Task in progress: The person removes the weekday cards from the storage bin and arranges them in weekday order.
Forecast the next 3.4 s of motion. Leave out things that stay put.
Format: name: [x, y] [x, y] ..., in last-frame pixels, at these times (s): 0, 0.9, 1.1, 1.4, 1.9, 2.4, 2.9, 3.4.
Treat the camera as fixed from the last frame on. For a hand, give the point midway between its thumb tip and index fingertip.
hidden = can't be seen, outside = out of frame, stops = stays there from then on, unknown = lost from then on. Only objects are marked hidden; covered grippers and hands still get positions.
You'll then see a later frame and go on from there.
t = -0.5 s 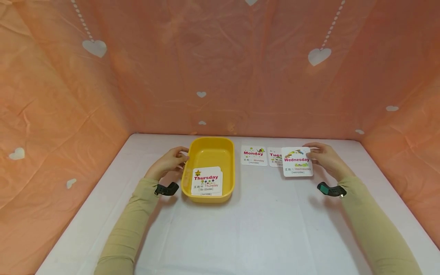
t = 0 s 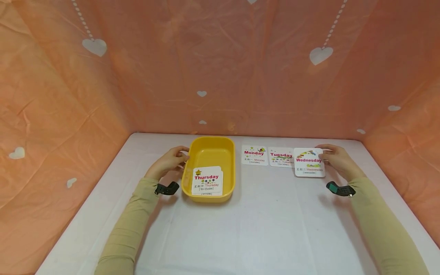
right hand: [314, 151] [320, 151] [319, 151] [318, 151] [317, 151] [317, 153] [317, 153] [312, 139]

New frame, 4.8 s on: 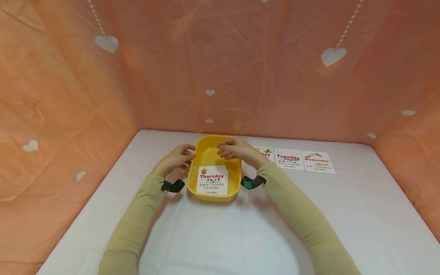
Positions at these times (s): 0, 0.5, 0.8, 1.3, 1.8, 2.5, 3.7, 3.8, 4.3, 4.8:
Thursday flashcard: [212, 178] [212, 178] [212, 178] [212, 178] [212, 180] [211, 183] [214, 170] [214, 169] [213, 165] [215, 163]
right hand: [216, 148] [214, 149] [212, 154] [211, 158] [212, 164] [214, 172] [217, 160] [217, 158] [218, 154] [221, 153]

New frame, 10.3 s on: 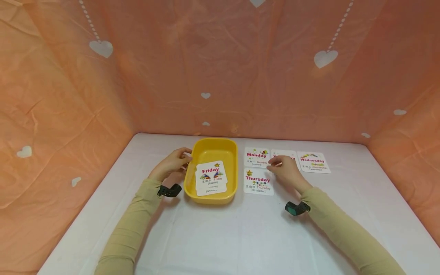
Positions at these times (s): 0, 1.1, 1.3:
right hand: [266, 166] [236, 144] [230, 144]

